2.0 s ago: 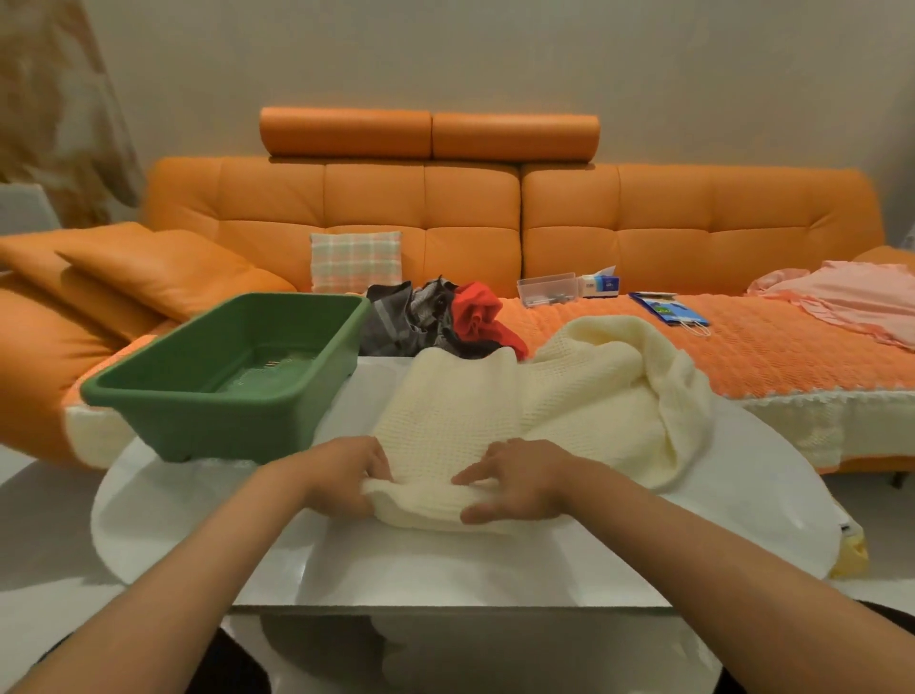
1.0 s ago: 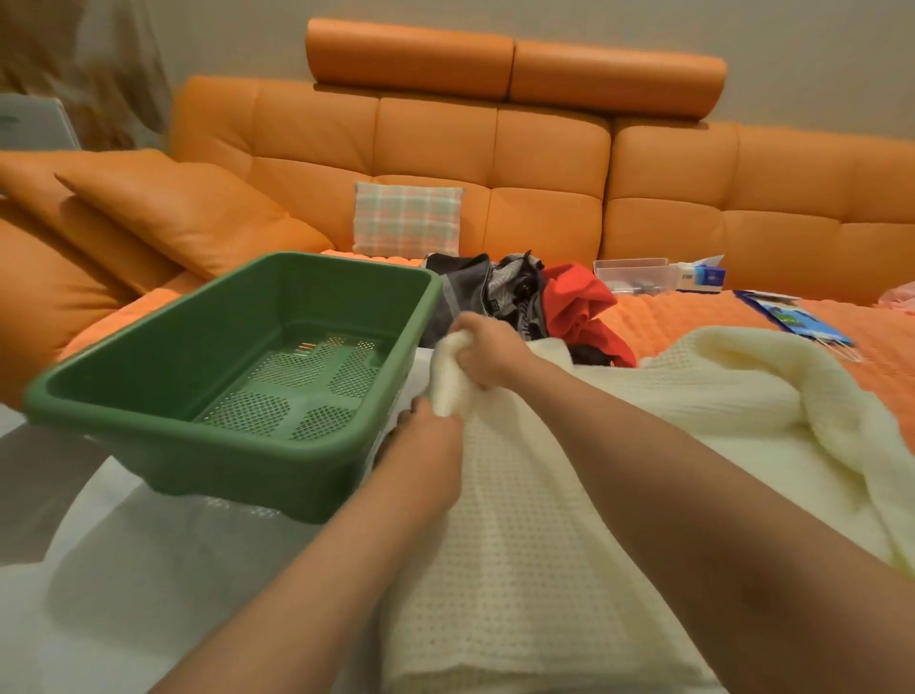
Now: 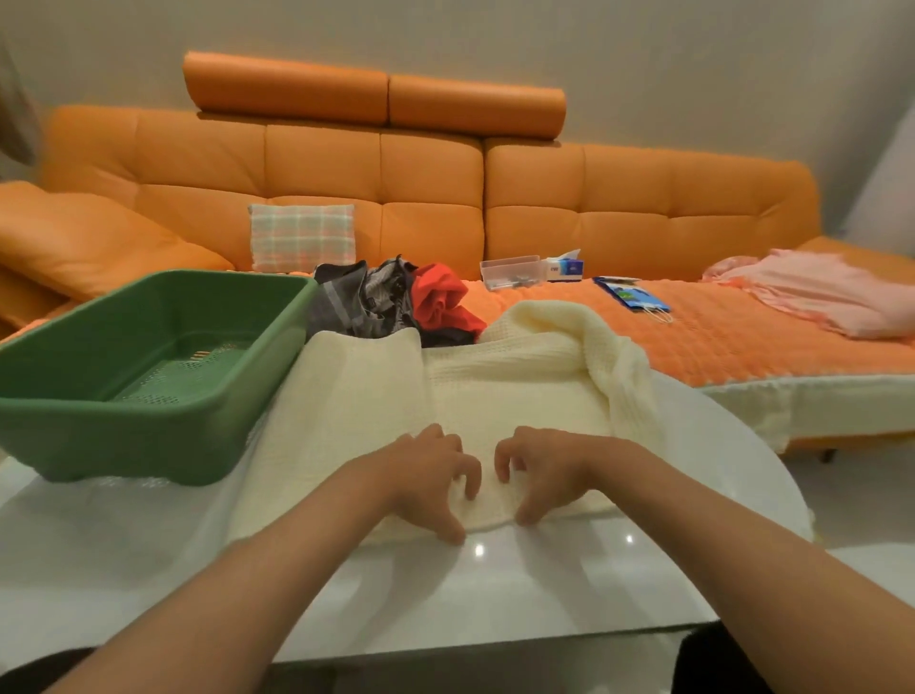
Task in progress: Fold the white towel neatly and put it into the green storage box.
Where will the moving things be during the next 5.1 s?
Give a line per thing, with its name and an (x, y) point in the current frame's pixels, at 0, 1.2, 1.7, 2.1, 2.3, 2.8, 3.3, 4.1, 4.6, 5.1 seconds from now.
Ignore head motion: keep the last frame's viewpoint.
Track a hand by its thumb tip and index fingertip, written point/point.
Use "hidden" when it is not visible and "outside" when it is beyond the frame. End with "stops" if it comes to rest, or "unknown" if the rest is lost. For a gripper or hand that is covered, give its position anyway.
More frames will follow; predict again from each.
white knitted towel: (457, 418) (491, 419) (489, 419) (473, 432) (485, 430) (491, 433) (552, 424) (603, 428) (584, 434) (545, 431)
left hand: (468, 535)/(477, 496) (537, 337)/(539, 342) (552, 373)/(545, 352) (476, 384)/(486, 359) (367, 417)/(383, 400) (273, 481)/(248, 484) (446, 365)/(453, 351) (549, 560)/(563, 478) (496, 480)/(499, 495) (434, 452)/(425, 415)
right hand: (519, 516)/(503, 483) (630, 356)/(618, 329) (604, 388)/(581, 350) (536, 421)/(530, 395) (446, 449)/(435, 419) (384, 495)/(393, 441) (457, 485)/(433, 455) (618, 467)/(618, 465) (571, 502)/(551, 436) (533, 542)/(508, 453)

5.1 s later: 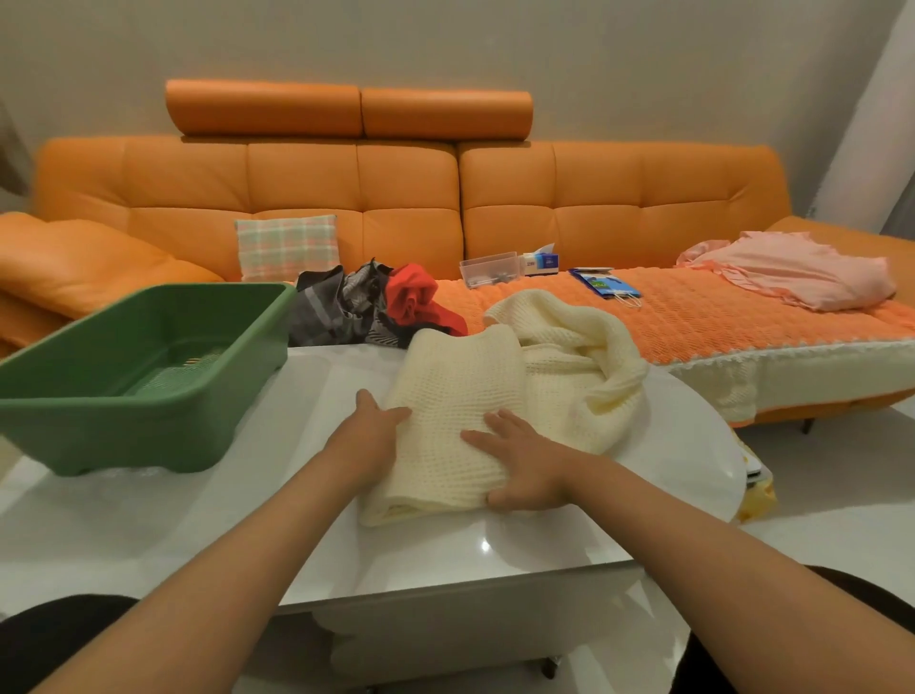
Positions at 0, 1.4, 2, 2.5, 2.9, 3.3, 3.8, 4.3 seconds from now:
white knitted towel: (497, 403) (424, 425) (403, 414) (395, 417) (404, 408) (411, 407) (413, 419) (408, 428)
left hand: (399, 429)/(391, 398) (359, 357)/(368, 351) (339, 342)/(349, 329) (402, 369)/(411, 365) (423, 497)/(438, 448) (425, 484)/(442, 476) (456, 458)/(467, 438) (498, 374)/(508, 377)
right hand: (487, 501)/(466, 426) (440, 341)/(436, 339) (380, 339)/(383, 318) (451, 381)/(431, 392) (500, 447)/(505, 450) (529, 454)/(526, 460) (499, 499)/(492, 509) (535, 351)/(551, 327)

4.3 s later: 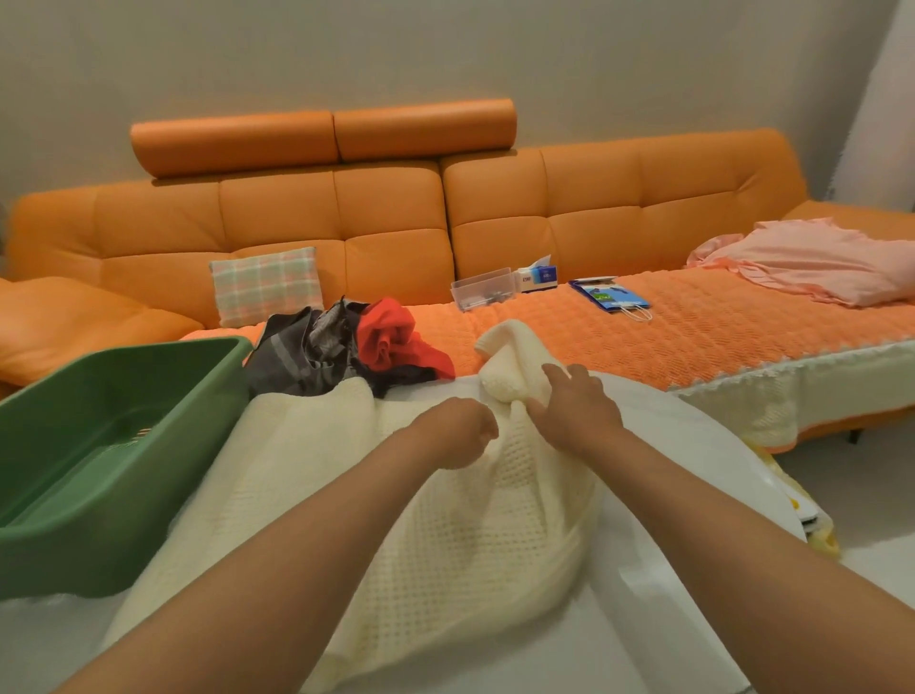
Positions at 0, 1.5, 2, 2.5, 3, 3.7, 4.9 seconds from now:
white knitted towel: (379, 508) (425, 477) (390, 503) (421, 512) (428, 508) (456, 523) (527, 488)
left hand: (484, 432)/(498, 432) (528, 414)/(536, 394) (583, 522)/(583, 474) (415, 497)/(434, 475) (181, 582)/(194, 553) (291, 471)/(291, 436) (429, 495)/(436, 456)
right hand: (527, 400)/(545, 367) (557, 439)/(567, 439) (649, 497)/(660, 513) (459, 526)/(462, 519) (346, 528)/(361, 548) (348, 485)/(359, 430) (533, 500)/(530, 451)

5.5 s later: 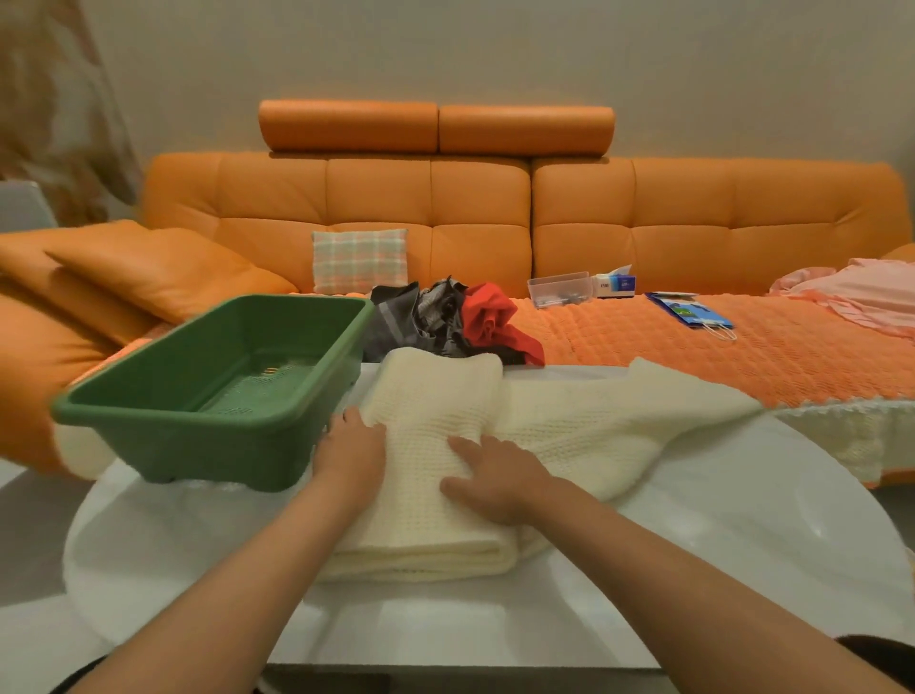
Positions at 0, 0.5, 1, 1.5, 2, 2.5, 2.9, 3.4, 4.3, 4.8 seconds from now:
white knitted towel: (493, 451) (467, 452) (463, 448) (459, 443) (453, 443) (473, 451) (516, 475) (499, 469) (529, 459) (551, 457)
left hand: (369, 443)/(375, 426) (443, 444)/(432, 407) (599, 475)/(598, 455) (549, 409)/(568, 394) (604, 464)/(589, 433) (628, 478)/(637, 434) (691, 486)/(689, 513) (643, 463)/(631, 424) (670, 393)/(672, 387) (704, 337)/(690, 313)
right hand: (442, 478)/(451, 434) (441, 433)/(446, 403) (636, 431)/(624, 437) (630, 384)/(611, 380) (609, 416)/(600, 402) (700, 405)/(696, 420) (735, 477)/(746, 500) (664, 436)/(668, 410) (714, 435)/(694, 439) (839, 408)/(849, 395)

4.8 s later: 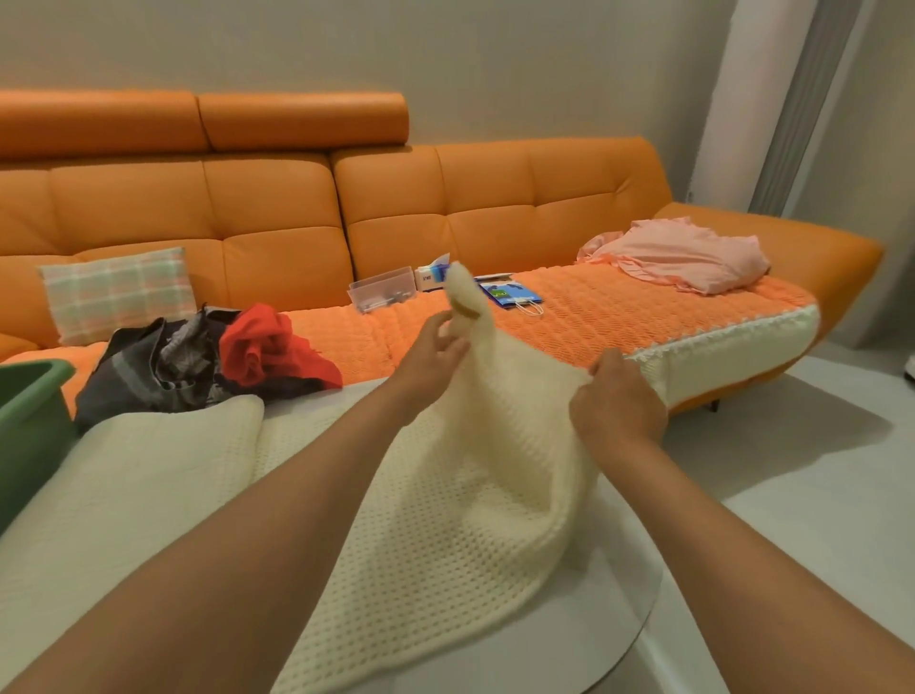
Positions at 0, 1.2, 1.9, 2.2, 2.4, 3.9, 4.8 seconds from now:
white knitted towel: (322, 515) (336, 541) (310, 553) (349, 551) (391, 531) (258, 561) (268, 558)
left hand: (466, 336)/(454, 310) (187, 537)/(214, 496) outside (160, 492)/(160, 404) (345, 484)/(352, 402) (157, 583)/(169, 514) (431, 531)/(440, 489)
right hand: (593, 384)/(602, 368) (281, 551)/(288, 496) (125, 662)/(134, 575) (215, 544)/(251, 478) (374, 446)/(354, 439) (166, 571)/(187, 507) (500, 484)/(509, 479)

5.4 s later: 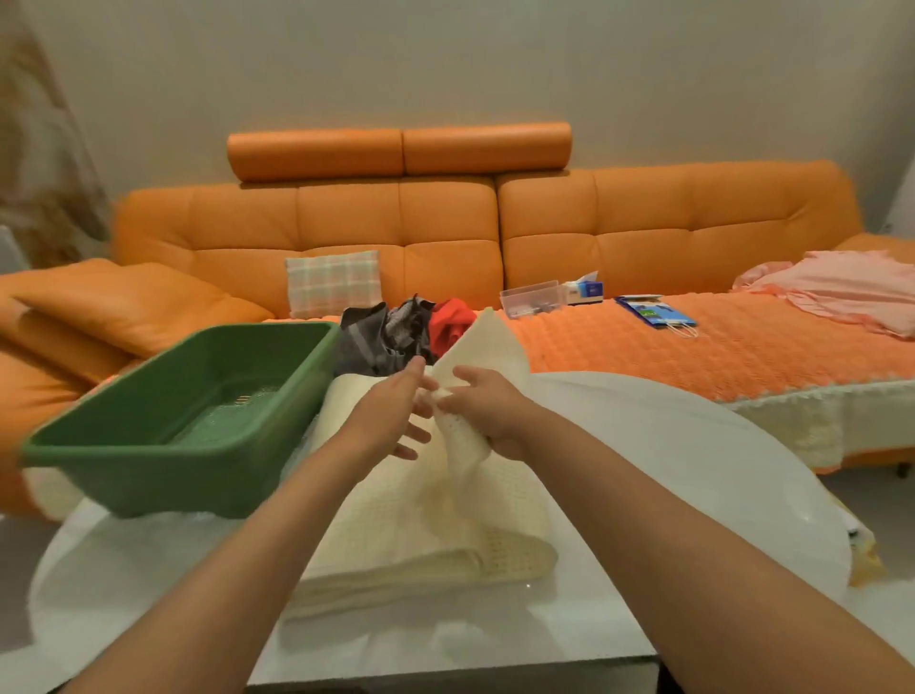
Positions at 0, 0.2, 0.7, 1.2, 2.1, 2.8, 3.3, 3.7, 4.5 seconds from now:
white knitted towel: (429, 479) (403, 488) (392, 481) (461, 513) (439, 514) (412, 514) (415, 514) (419, 512) (445, 461)
left hand: (423, 357)/(442, 387) (364, 445)/(354, 428) (325, 488)/(301, 469) (400, 442)/(365, 464) (311, 468)/(327, 447) (323, 516)/(307, 480) (380, 513)/(356, 486) (441, 630)/(446, 533) (368, 440)/(372, 387)
right hand: (433, 403)/(455, 371) (372, 444)/(390, 403) (372, 520)/(372, 460) (457, 450)/(450, 450) (416, 475)/(413, 440) (402, 502)/(394, 459) (413, 536)/(393, 490) (486, 632)/(429, 533) (520, 442)/(491, 419)

